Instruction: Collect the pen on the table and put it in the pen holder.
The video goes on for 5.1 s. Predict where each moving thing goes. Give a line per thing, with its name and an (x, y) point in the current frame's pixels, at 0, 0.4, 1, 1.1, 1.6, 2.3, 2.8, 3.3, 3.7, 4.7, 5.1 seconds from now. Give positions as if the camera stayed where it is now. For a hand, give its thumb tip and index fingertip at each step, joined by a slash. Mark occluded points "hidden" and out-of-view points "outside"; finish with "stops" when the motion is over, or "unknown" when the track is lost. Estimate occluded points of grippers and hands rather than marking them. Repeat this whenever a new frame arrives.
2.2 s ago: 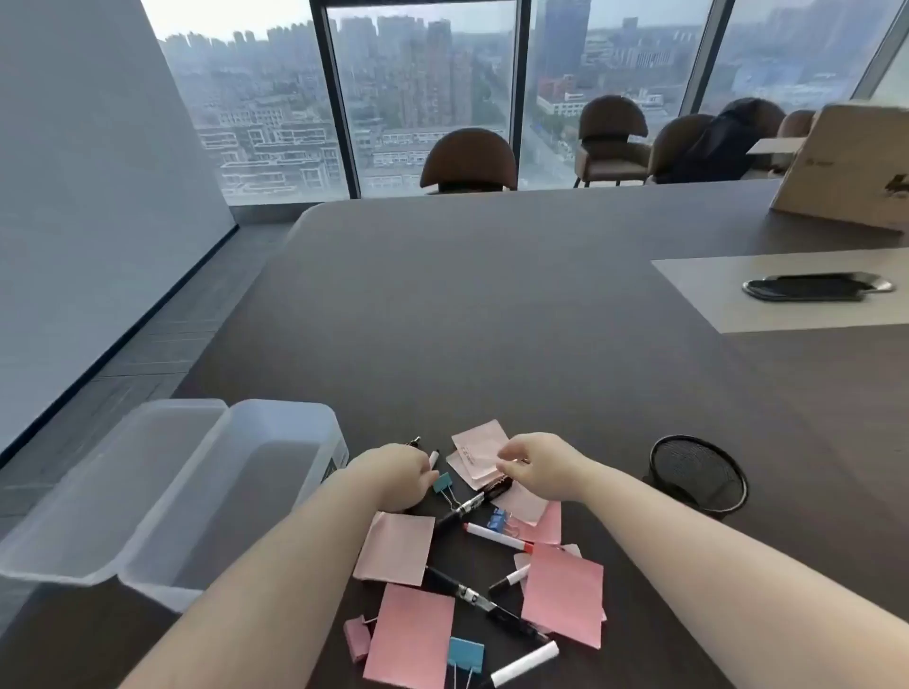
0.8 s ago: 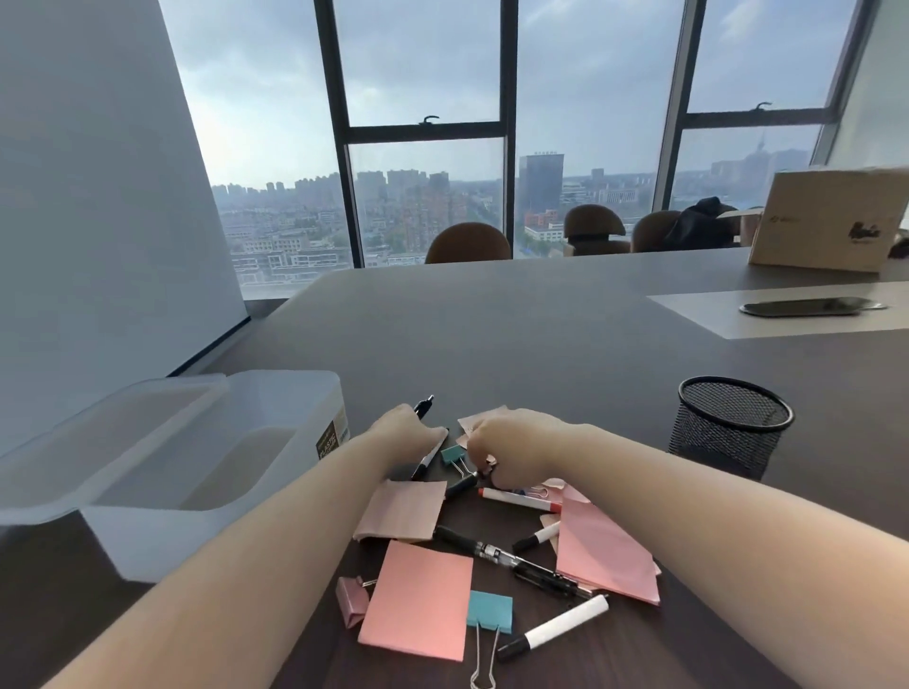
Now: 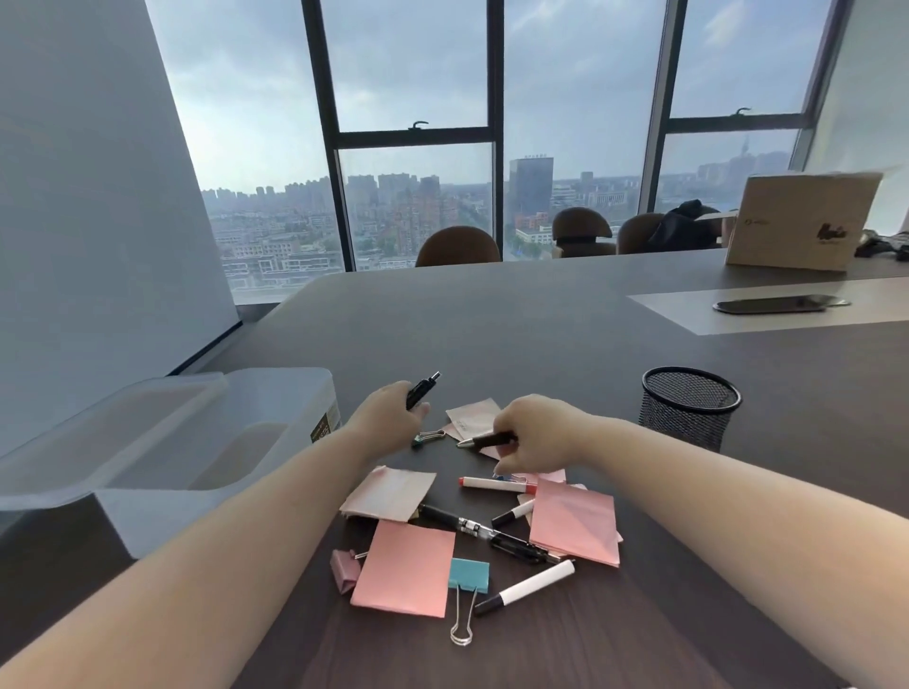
black click pen: (419, 391) (447, 460) (471, 485) (473, 479) (437, 434) (508, 520) (517, 507) (464, 425) (462, 400) (647, 283) (628, 314)
black and silver pen: (490, 440) (486, 471) (530, 445) (533, 458) (537, 453) (511, 466) (517, 444) (575, 383) (563, 418) (711, 301) (692, 354)
white marker with red cap: (496, 484) (484, 487) (523, 433) (519, 444) hidden hidden hidden (540, 395) (545, 431) hidden hidden
black and silver pen: (483, 533) (483, 533) (509, 547) (501, 517) (444, 433) (520, 530) (528, 514) (474, 412) (467, 386) (647, 271) (626, 304)
white marker with black cap: (527, 587) (527, 587) (527, 587) (527, 587) (527, 587) (553, 591) (525, 515) (489, 449) (466, 405) (647, 289) hidden
left hand: (423, 399)/(412, 412) (461, 501)/(453, 499) (474, 533)/(477, 521) (462, 518)/(459, 516) (425, 451)/(428, 448) (561, 629)/(528, 575) (517, 550)/(506, 544) (484, 427)/(475, 447) (495, 394)/(485, 418) (693, 284)/(663, 307) (672, 330)/(638, 326)
right hand: (496, 467)/(514, 460) (506, 482)/(509, 481) (538, 446)/(541, 462) (532, 454)/(548, 469) (533, 471)/(533, 464) (523, 476)/(515, 465) (521, 456)/(516, 459) (540, 373)/(545, 399) (522, 403)/(531, 418) (675, 309)/(683, 336) (673, 344)/(662, 344)

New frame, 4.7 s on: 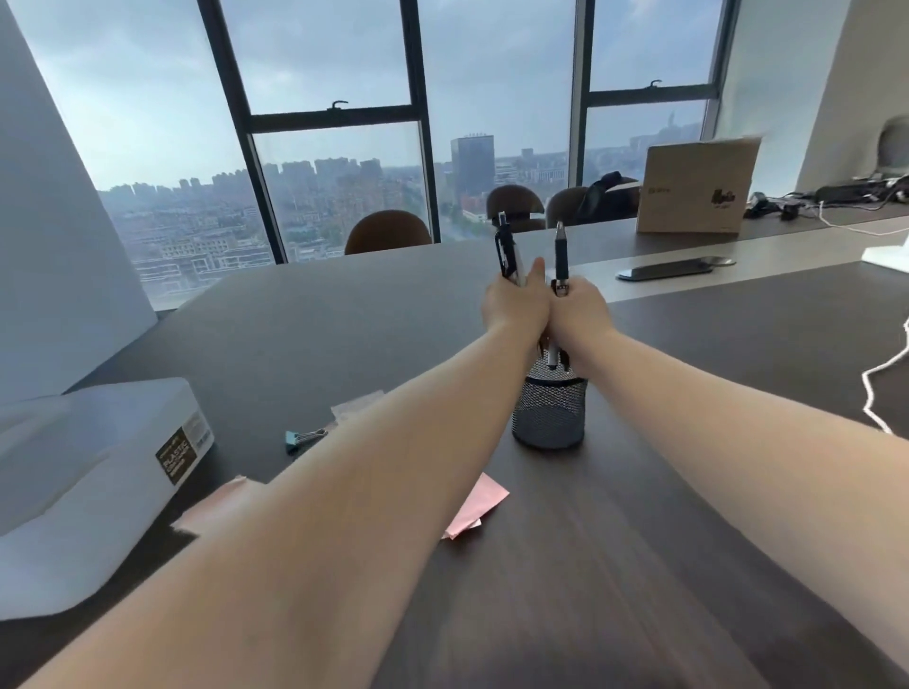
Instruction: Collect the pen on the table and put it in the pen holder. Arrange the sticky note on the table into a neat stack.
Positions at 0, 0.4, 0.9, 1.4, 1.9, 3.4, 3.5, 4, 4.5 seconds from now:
black click pen: (507, 259) (492, 291) (526, 357) (526, 357) (526, 357) (526, 357) hidden hidden hidden
black and silver pen: (561, 273) (550, 327) (540, 356) (540, 356) (540, 356) (540, 356) hidden hidden hidden
black and silver pen: (504, 246) (487, 281) hidden hidden hidden hidden hidden hidden hidden
pale pink sticky note pad: (217, 507) (217, 507) (217, 507) (217, 507) (243, 516) (221, 588) (214, 601) (217, 616) (215, 593)
left hand: (544, 256)/(527, 282) (530, 304)/(505, 303) (494, 272)/(483, 284) (316, 392)/(320, 396) (295, 474)/(244, 457) (291, 545)/(282, 533) (288, 558)/(273, 539) (277, 609)/(262, 558) (273, 565)/(259, 544)
right hand: (533, 283)/(542, 310) (535, 318)/(527, 319) (531, 283)/(524, 278) (412, 339)/(417, 348) (402, 399)/(424, 390) (357, 428)/(389, 406) (352, 434)/(386, 408) (356, 437)/(391, 407) (360, 440)/(401, 412)

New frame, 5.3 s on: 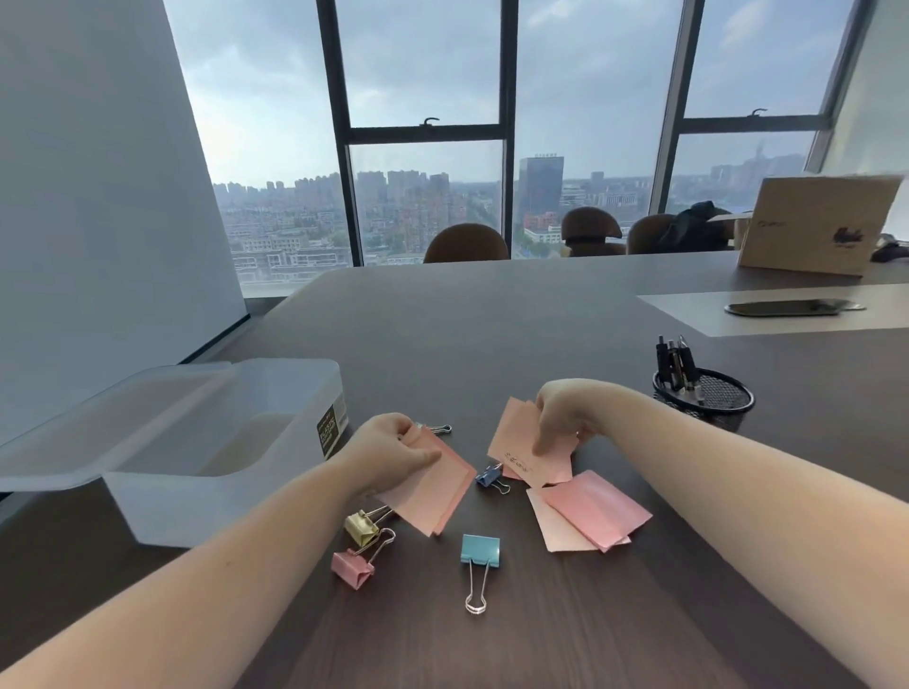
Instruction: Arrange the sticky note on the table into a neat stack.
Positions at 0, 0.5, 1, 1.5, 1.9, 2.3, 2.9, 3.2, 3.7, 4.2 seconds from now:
pale pink sticky note pad: (428, 482) (421, 475) (419, 482) (415, 488) (412, 488) (411, 481) (555, 497) (616, 544) (626, 595) (604, 556)
pink sticky note pad: (443, 496) (440, 488) (435, 492) (433, 497) (429, 499) (429, 493) (588, 523) hidden hidden hidden
pale pink sticky notes with writing: (528, 442) (524, 445) (521, 442) (524, 446) (527, 454) (526, 456) (573, 411) (602, 427) (621, 438) (612, 424)
pink sticky note pad: (531, 470) (531, 470) (531, 470) (531, 470) (547, 475) (533, 486) (590, 457) (624, 478) (641, 495) (619, 481)
pink sticky note pad: (596, 510) (596, 510) (596, 510) (596, 510) (596, 510) (596, 510) (596, 510) (596, 510) (636, 539) (601, 512)
pale pink sticky note: (562, 526) (562, 526) (562, 526) (562, 526) (562, 526) (562, 526) (562, 526) (562, 526) (613, 607) (592, 568)
left hand: (439, 447)/(422, 445) (434, 442)/(420, 440) (431, 446)/(418, 444) (430, 457)/(417, 457) (427, 453)/(413, 453) (421, 445)/(401, 451) (551, 449)/(539, 450) (615, 481)/(594, 487) (640, 559)/(586, 523) (603, 505)/(554, 456)
right hand: (537, 459)/(544, 437) (520, 472)/(537, 432) (513, 467)/(534, 420) (505, 464)/(525, 422) (522, 474)/(520, 433) (517, 450)/(515, 430) (569, 401)/(556, 375) (597, 418)/(583, 391) (621, 428)/(604, 399) (612, 409)/(601, 376)

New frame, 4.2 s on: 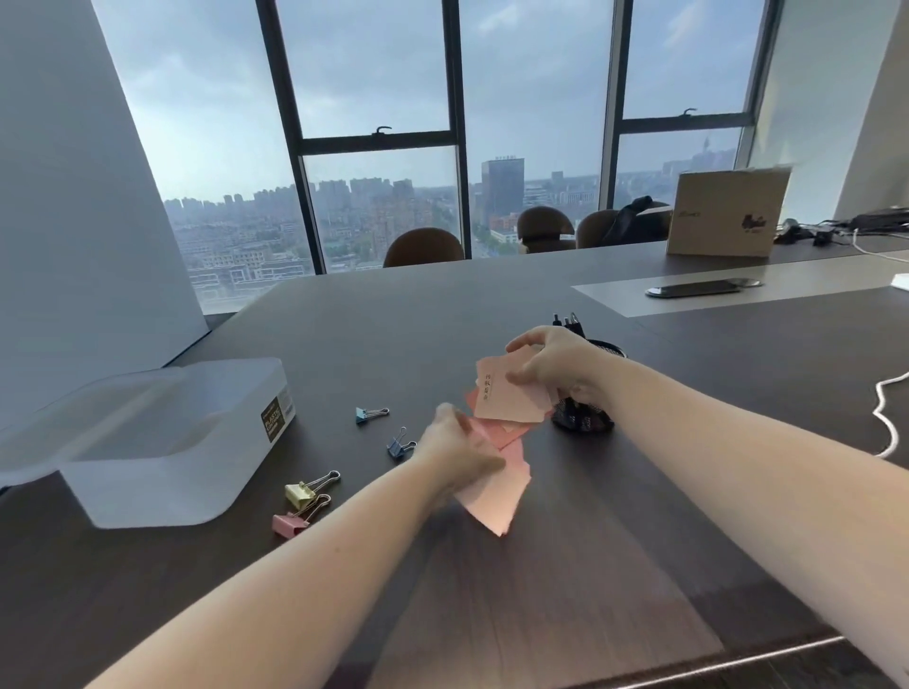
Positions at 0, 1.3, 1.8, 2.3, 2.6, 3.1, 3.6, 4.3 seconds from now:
pale pink sticky note pad: (494, 490) (393, 407) (397, 415) (395, 426) (400, 420) (399, 417) (397, 418) (367, 373)
pale pink sticky notes with writing: (511, 389) (393, 407) (397, 415) (395, 426) (400, 420) (399, 417) (397, 418) (367, 373)
left hand: (502, 455)/(468, 421) (397, 427)/(397, 397) (423, 415)/(399, 382) (406, 384)/(387, 383) (423, 408)/(410, 413) (426, 417)/(424, 406) (402, 403)/(395, 409) (348, 366)/(354, 386)
right hand: (509, 376)/(503, 351) (416, 389)/(423, 347) (415, 373)/(429, 363) (408, 373)/(416, 368) (432, 360)/(407, 378) (410, 387)/(408, 394) (426, 427)/(411, 400) (429, 397)/(417, 372)

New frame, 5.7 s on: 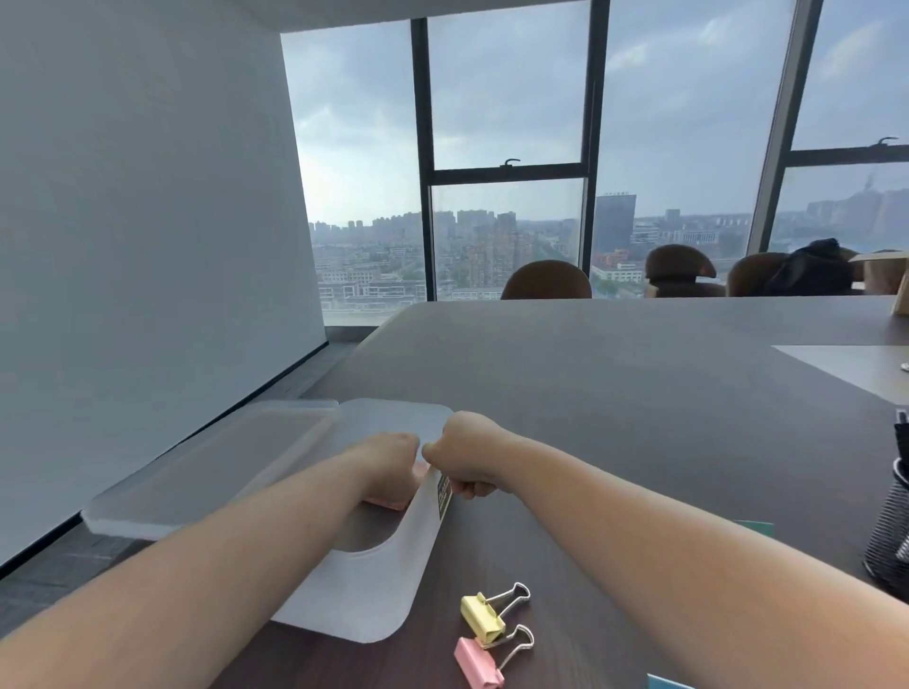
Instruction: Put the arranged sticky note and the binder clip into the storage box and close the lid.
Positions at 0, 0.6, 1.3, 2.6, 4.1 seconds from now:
pale pink sticky note pad: (399, 486) (377, 487) (364, 487) stops
pale pink sticky notes with writing: (399, 486) (377, 487) (364, 487) stops
yellow binder clip: (483, 618) (483, 618) (483, 618) (545, 552) hidden
small teal binder clip: (575, 511) (575, 511) (575, 511) (575, 511) (559, 495)
teal binder clip: (756, 528) hidden hidden hidden (755, 673)
left hand: (422, 466)/(409, 464) (408, 448)/(392, 441) (552, 513)/(501, 500) (577, 541)/(527, 567) (538, 496)/(534, 491)
right hand: (446, 452)/(450, 471) (434, 427)/(455, 465) (631, 512)/(662, 527) (680, 498)/(734, 551) (603, 677)/(658, 615)

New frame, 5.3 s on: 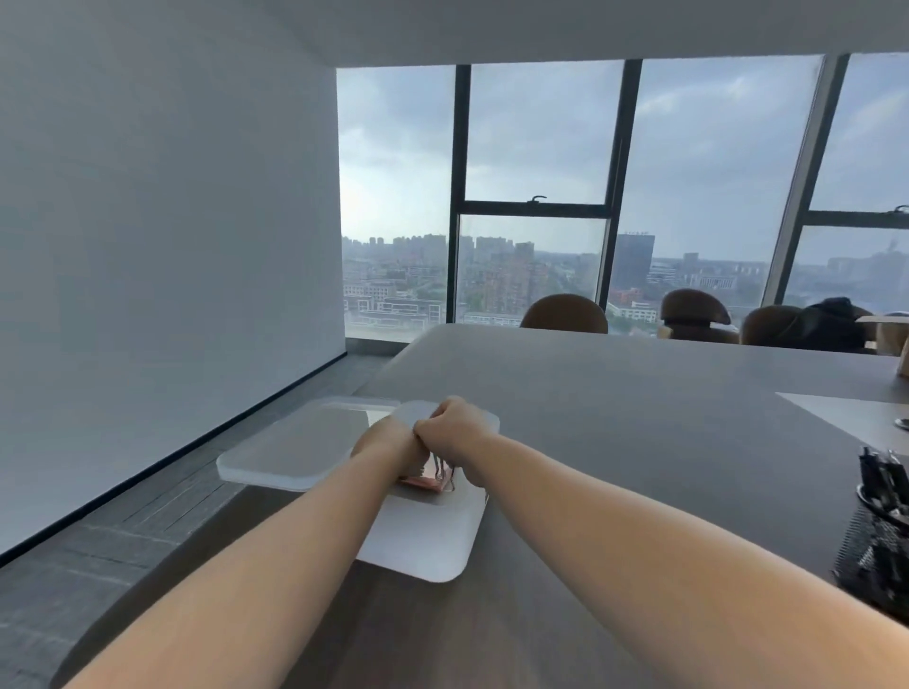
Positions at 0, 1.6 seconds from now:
translucent storage box lid: (301, 440) (399, 392)
left hand: (409, 444)/(409, 440) (328, 392)/(358, 424)
right hand: (424, 425)/(426, 425) (503, 466)/(497, 485)

